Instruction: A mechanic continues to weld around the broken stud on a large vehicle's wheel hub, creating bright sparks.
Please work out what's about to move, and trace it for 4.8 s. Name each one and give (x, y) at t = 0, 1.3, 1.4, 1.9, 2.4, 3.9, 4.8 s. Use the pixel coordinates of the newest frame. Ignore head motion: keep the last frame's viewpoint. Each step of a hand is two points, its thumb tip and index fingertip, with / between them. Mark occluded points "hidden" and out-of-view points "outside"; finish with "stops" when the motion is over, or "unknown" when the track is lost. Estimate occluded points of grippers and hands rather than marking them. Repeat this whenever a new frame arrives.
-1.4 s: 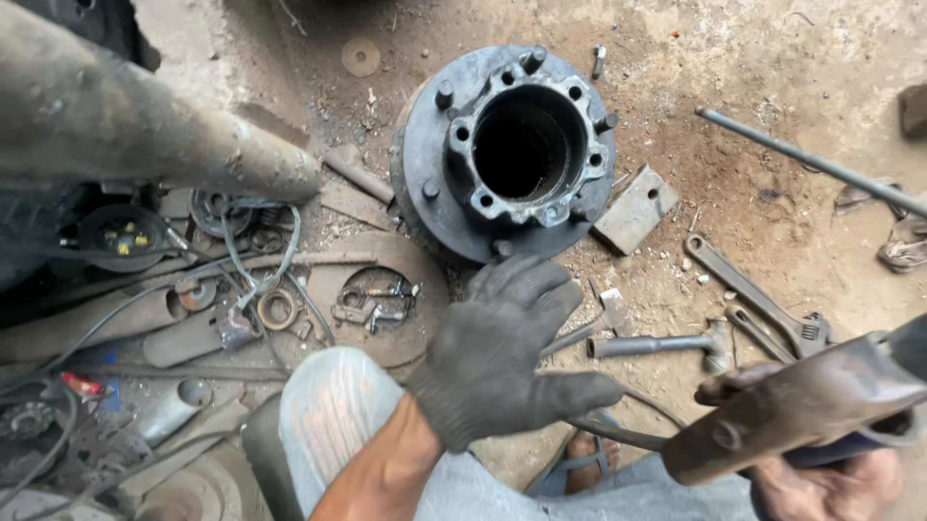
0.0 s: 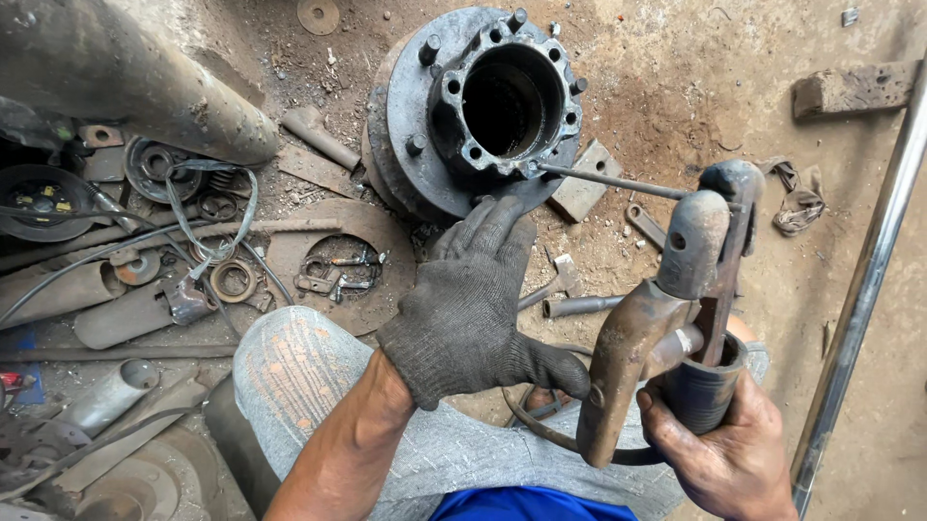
welding electrode holder with rod: (695, 311) (689, 305) (688, 305) (725, 337) (692, 308) (743, 346) (689, 312)
left hand: (588, 401)/(544, 209) (581, 391)/(534, 214) (579, 392)/(533, 218) (587, 385)/(536, 221) (586, 389)/(545, 207) (583, 349)/(536, 206) (580, 378)/(531, 214)
right hand: (649, 408)/(678, 374) (642, 401)/(663, 402) (641, 401)/(661, 408) (659, 419)/(693, 418) (648, 407)/(670, 400) (678, 428)/(699, 422) (645, 404)/(670, 397)

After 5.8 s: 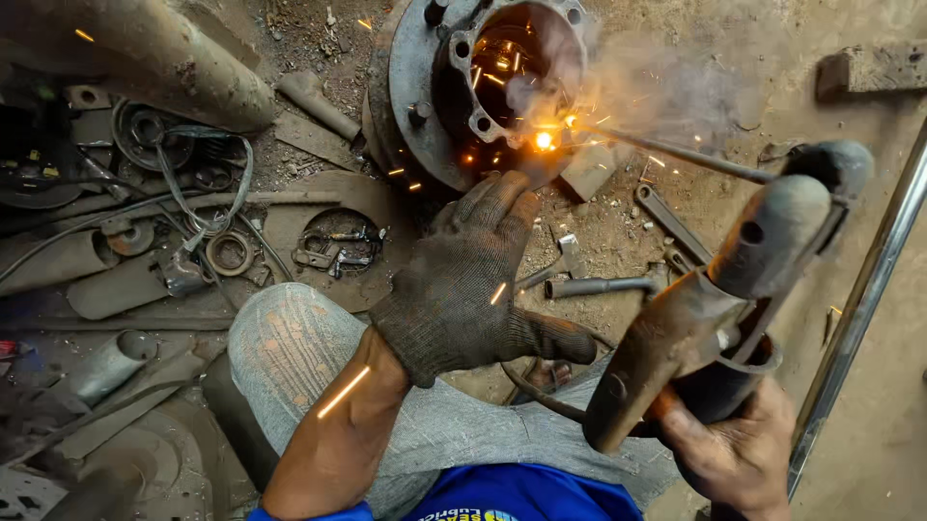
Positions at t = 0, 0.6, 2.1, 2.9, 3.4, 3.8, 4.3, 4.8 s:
welding electrode holder with rod: (731, 316) (700, 297) (715, 307) (694, 294) (694, 290) (717, 313) (704, 301) (688, 293)
left hand: (581, 353)/(533, 198) (593, 359)/(557, 169) (593, 359)/(552, 196) (587, 358)/(548, 177) (581, 352)/(533, 196) (457, 307)/(434, 266) (586, 356)/(537, 200) (589, 357)/(547, 184)
right hand: (666, 403)/(692, 385) (650, 388)/(673, 382) (657, 393)/(678, 383) (643, 384)/(667, 380) (640, 381)/(663, 379) (659, 405)/(678, 371) (649, 384)/(674, 375) (643, 384)/(665, 377)

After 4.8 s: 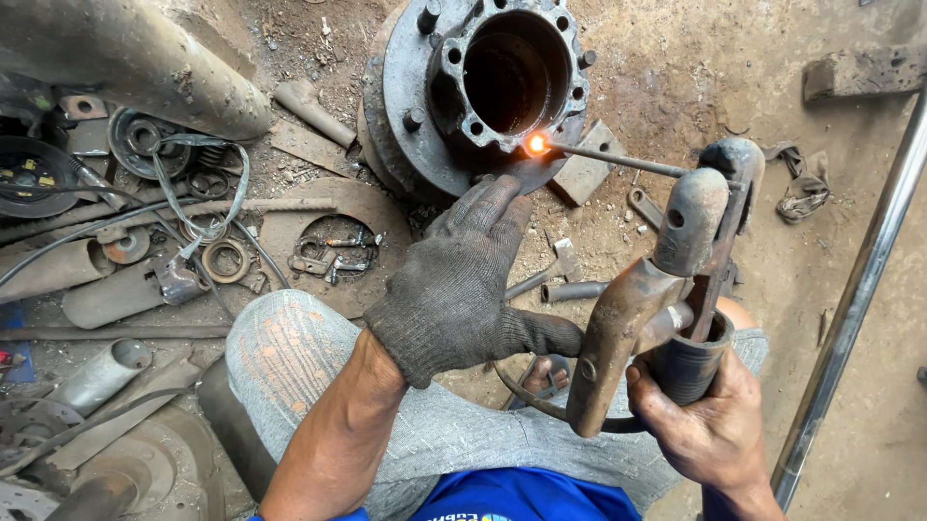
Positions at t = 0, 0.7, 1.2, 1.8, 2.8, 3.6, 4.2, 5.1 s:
left hand: (583, 354)/(540, 185) (582, 349)/(541, 183) (563, 345)/(510, 238) (586, 354)/(540, 204) (574, 351)/(533, 200) (564, 339)/(527, 206) (586, 346)/(547, 197) (570, 349)/(524, 206)
right hand: (638, 383)/(660, 376) (638, 381)/(658, 377) (639, 381)/(658, 388) (641, 385)/(661, 374) (637, 381)/(655, 375) (632, 375)/(650, 384) (637, 381)/(663, 356) (632, 379)/(651, 372)

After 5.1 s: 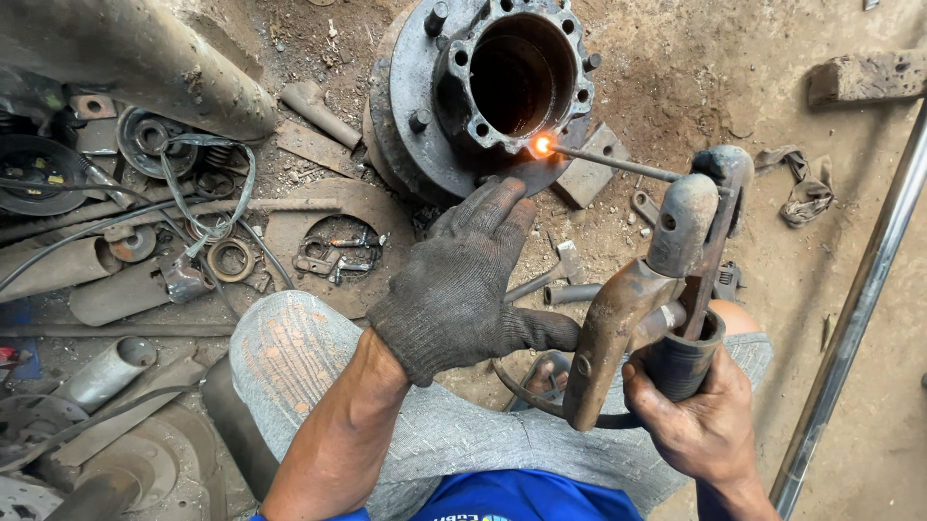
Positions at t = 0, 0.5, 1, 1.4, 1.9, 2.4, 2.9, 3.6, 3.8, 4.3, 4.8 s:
welding electrode holder with rod: (675, 292) (675, 287) (781, 327) (839, 216) outside (735, 84) (717, 81) stops
flat-headed chipping hammer: (520, 291) (520, 291) (520, 291) (520, 291) (520, 291) (520, 291) (520, 302) (628, 302) (754, 226) (694, 209) (657, 205)
left hand: (574, 348)/(529, 206) (575, 342)/(530, 205) (517, 316)/(511, 220) (199, 99)/(268, 89) (274, 110)/(296, 67) (538, 270)/(506, 252) (530, 307)/(524, 306) (677, 377)/(642, 365) (693, 376)/(653, 376) (439, 165)/(418, 117) (436, 142)/(439, 110)
right hand: (635, 380)/(654, 373) (634, 376)/(655, 376) (685, 392)/(706, 371) (763, 284)/(771, 303) (880, 140)/(900, 146) (701, 80)/(727, 75) (703, 193)/(737, 172) (658, 311)/(616, 308) (735, 250)/(708, 274) (681, 260)/(682, 256) (644, 261)/(649, 253)

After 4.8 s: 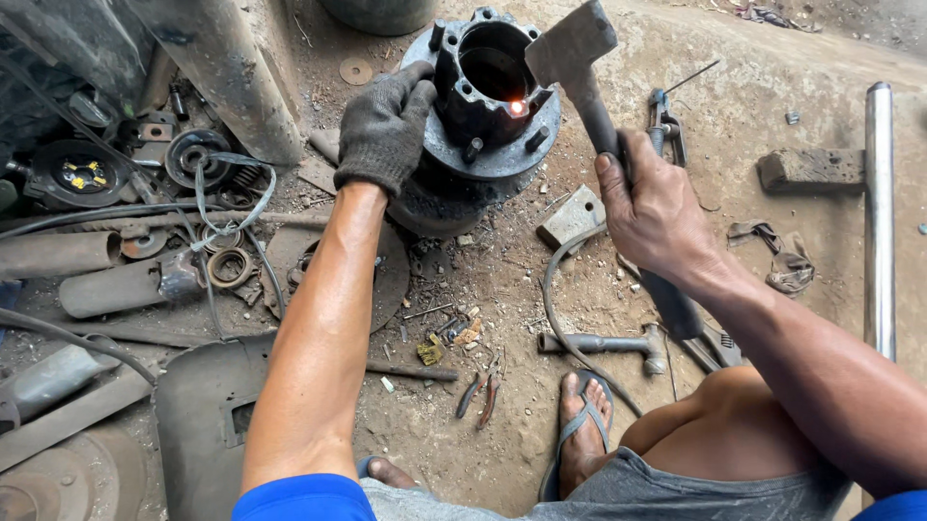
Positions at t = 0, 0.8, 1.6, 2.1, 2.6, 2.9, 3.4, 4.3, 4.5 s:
flat-headed chipping hammer: (616, 156) (660, 172) (598, 177) (602, 155) (601, 155) (599, 151) (582, 165) (589, 157) (591, 162)
left hand: (429, 93)/(434, 74) (431, 89)/(436, 80) (432, 89)/(439, 84) (436, 91)/(441, 89) (436, 89)/(439, 90) (434, 89)/(436, 92) (425, 92)/(430, 101) (434, 90)/(433, 90) (434, 90)/(431, 92)
right hand: (604, 170)/(609, 173) (656, 173)/(656, 158) (603, 179)/(605, 169) (601, 165)/(595, 156) (599, 161)/(594, 159) (603, 158)/(597, 153) (578, 169)/(584, 166) (600, 175)/(593, 166) (601, 175)/(595, 164)

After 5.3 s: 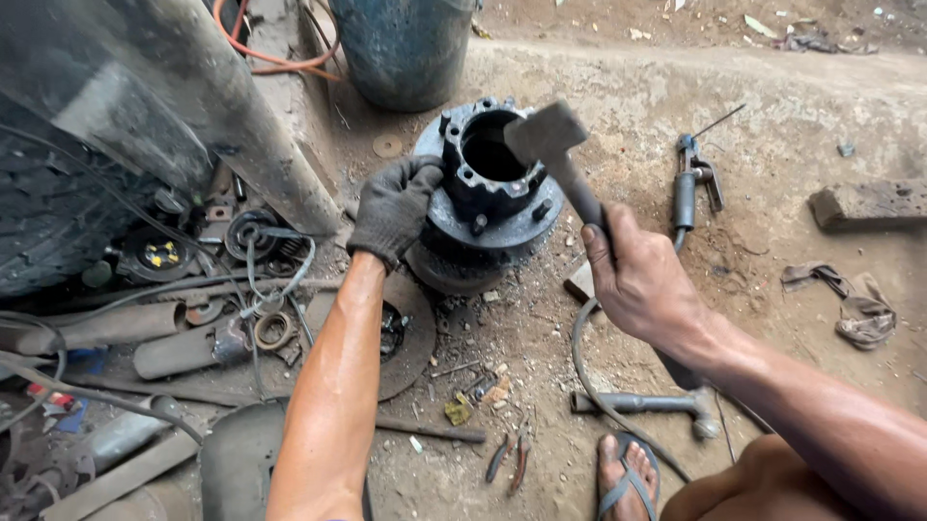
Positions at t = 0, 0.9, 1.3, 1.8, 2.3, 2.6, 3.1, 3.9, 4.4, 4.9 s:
flat-headed chipping hammer: (601, 232) (593, 254) (599, 242) (595, 241) (594, 236) (598, 242) (605, 249) (614, 253) (617, 251) (647, 238)
right hand: (586, 247)/(589, 245) (588, 266)/(588, 255) (590, 259)/(589, 247) (582, 255)/(585, 254) (582, 254)/(580, 250) (588, 260)/(588, 260) (594, 266)/(599, 261) (604, 267)/(610, 265) (605, 271)/(612, 267) (632, 282)/(641, 255)

